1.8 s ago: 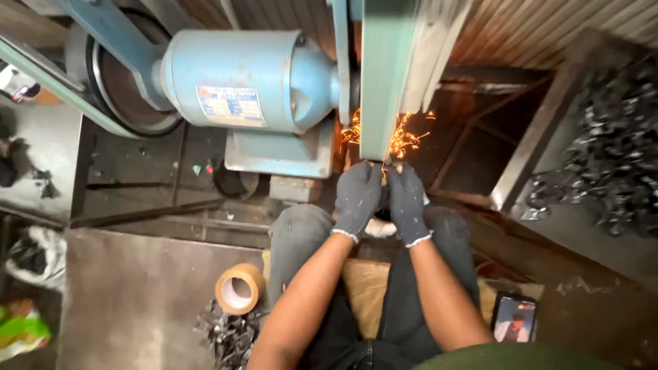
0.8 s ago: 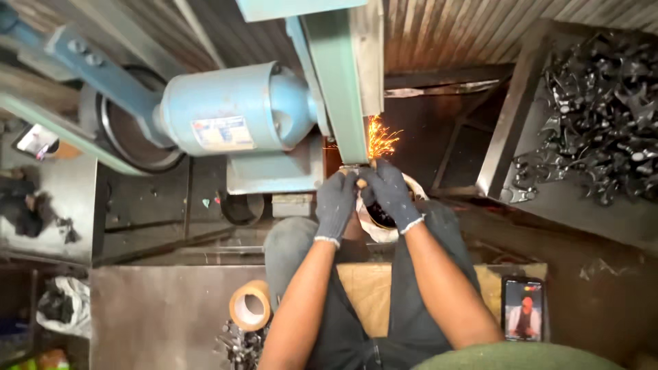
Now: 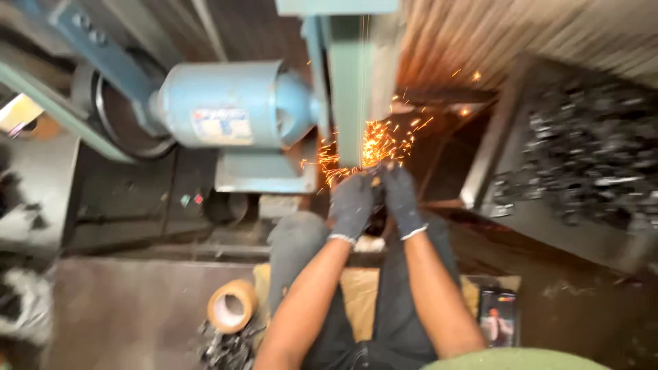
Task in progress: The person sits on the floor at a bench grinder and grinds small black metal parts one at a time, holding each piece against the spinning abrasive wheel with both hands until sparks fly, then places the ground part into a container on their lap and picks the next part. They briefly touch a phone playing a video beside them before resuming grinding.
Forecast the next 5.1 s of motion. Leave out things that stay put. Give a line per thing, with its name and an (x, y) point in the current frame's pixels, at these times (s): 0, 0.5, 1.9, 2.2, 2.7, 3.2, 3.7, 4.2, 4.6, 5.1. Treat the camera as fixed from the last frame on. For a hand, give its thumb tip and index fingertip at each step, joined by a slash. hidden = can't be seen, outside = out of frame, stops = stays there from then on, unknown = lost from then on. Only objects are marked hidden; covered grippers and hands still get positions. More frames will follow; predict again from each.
small black forked metal part: (372, 172) (359, 190) (356, 175) (359, 188) (354, 173) (369, 181) (371, 171) (516, 189) hidden hidden
small black forked metal part: hidden hidden hidden hidden hidden hidden hidden hidden (381, 216) (380, 237)
left hand: (370, 176)/(365, 184) (354, 195)/(355, 187) (350, 178)/(347, 184) (352, 185)/(352, 193) (351, 180)/(356, 183) (364, 184)/(357, 198) (366, 186)/(368, 184) (395, 214)/(389, 212) (388, 230)/(397, 189) (381, 246)/(389, 225)
right hand: (381, 170)/(378, 170) (356, 208)/(359, 189) (352, 183)/(347, 172) (355, 204)/(352, 179) (355, 179)/(350, 175) (374, 180)/(383, 161) (386, 168)/(387, 155) (506, 189)/(541, 186) (440, 202)/(455, 182) (502, 309)/(532, 277)

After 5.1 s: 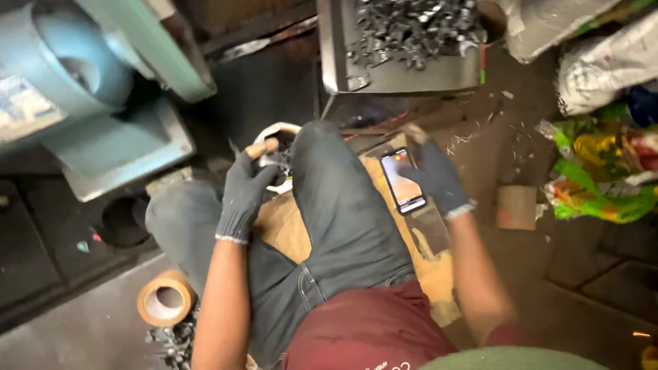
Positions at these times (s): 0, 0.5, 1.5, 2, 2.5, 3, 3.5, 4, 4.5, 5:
left hand: (275, 169)/(273, 146) (260, 162)/(253, 148) (274, 155)/(265, 146) (268, 165)/(267, 153) (267, 169)/(263, 150) (266, 169)/(258, 148) stops
right hand: (399, 170)/(409, 131) (309, 132)/(309, 121) (409, 183)/(430, 171) (268, 162)/(267, 157) (269, 166)/(275, 168) (268, 167)/(272, 161) stops

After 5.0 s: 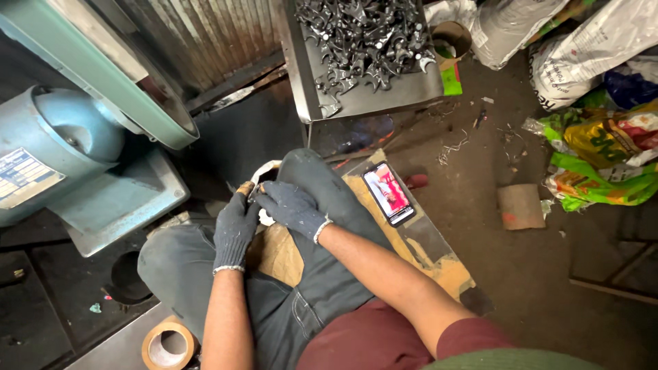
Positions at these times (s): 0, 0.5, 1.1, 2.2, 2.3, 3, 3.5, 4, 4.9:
right hand: (257, 197)/(259, 197) (256, 198)/(258, 196) (257, 199)/(262, 198) (258, 201)/(261, 194) (258, 201)/(261, 196) (376, 157)/(374, 138) (391, 163)/(406, 146) (416, 173)/(413, 174) (399, 192)/(397, 188)

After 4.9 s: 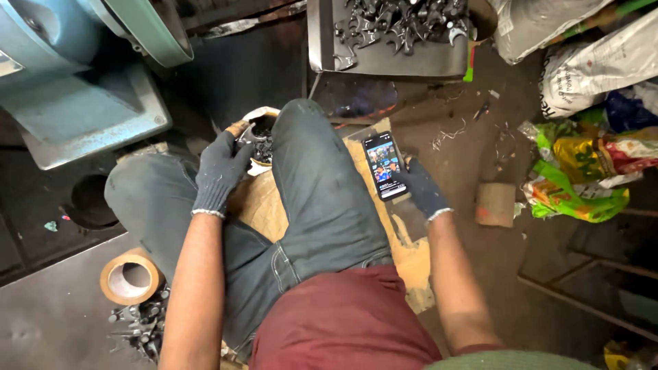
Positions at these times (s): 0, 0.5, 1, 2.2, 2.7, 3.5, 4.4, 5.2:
small black forked metal part: (249, 135) (256, 136) (256, 137) (258, 137) (258, 137) (255, 139) (211, 87) (235, 71)
left hand: (250, 144)/(241, 122) (256, 145)/(247, 122) (255, 143)/(247, 122) (257, 146)/(251, 124) (258, 144)/(251, 124) (256, 146)/(250, 121) (209, 85)/(213, 99) (224, 79)/(222, 92)
right hand: (395, 166)/(393, 162) (406, 157)/(399, 158) (402, 168)/(396, 155) (398, 173)/(394, 160) (409, 158)/(402, 158) (261, 143)/(263, 144) (226, 80)/(223, 83) (239, 76)/(236, 72)

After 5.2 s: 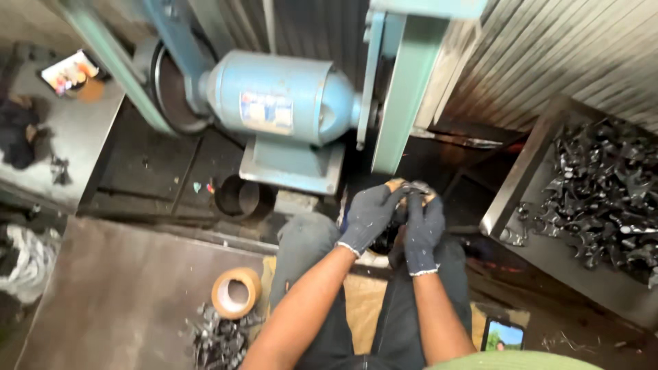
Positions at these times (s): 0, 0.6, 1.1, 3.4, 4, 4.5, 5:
small black forked metal part: (413, 188) (376, 185) (388, 187) (389, 221) (377, 185) (386, 197) (379, 190)
left hand: (402, 191)/(391, 196) (370, 187)/(372, 192) (392, 202)/(388, 192) (403, 227)/(399, 220) (370, 187)/(375, 195) (379, 196)/(378, 195) (373, 188)/(371, 194)
right hand: (415, 194)/(413, 188) (384, 190)/(382, 193) (401, 195)/(394, 194) (390, 232)/(388, 211) (376, 191)/(368, 186) (381, 209)/(381, 186) (373, 204)/(374, 185)

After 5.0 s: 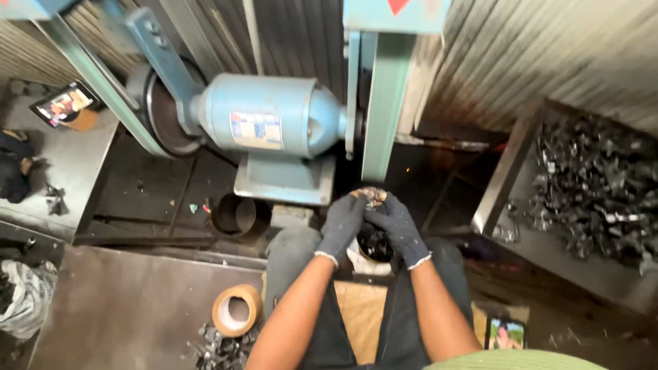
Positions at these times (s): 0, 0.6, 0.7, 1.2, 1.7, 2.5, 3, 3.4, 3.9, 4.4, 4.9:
small black forked metal part: (371, 198) (371, 192) (372, 190) (383, 203) (384, 184) hidden hidden hidden hidden hidden hidden
small black forked metal part: hidden hidden hidden hidden hidden hidden (397, 268) (393, 238) (391, 233) (353, 191) (402, 206)
left hand: (365, 197)/(364, 203) (363, 200)/(367, 205) (368, 199)/(367, 198) (375, 203)/(373, 215) (381, 201)/(387, 199) (401, 232)/(398, 221) (401, 271)/(407, 265) (393, 241)/(396, 227) (388, 240)/(393, 217) (345, 195)/(346, 208) (389, 208)/(380, 217)
right hand: (367, 212)/(366, 193) (368, 195)/(363, 186) (368, 199)/(362, 190) (389, 205)/(391, 192) (394, 185)/(390, 173) (501, 197)/(521, 189) (498, 332)/(518, 323) (492, 263)/(518, 249) (395, 237)/(390, 237) (358, 199)/(356, 209) (405, 215)/(401, 207)

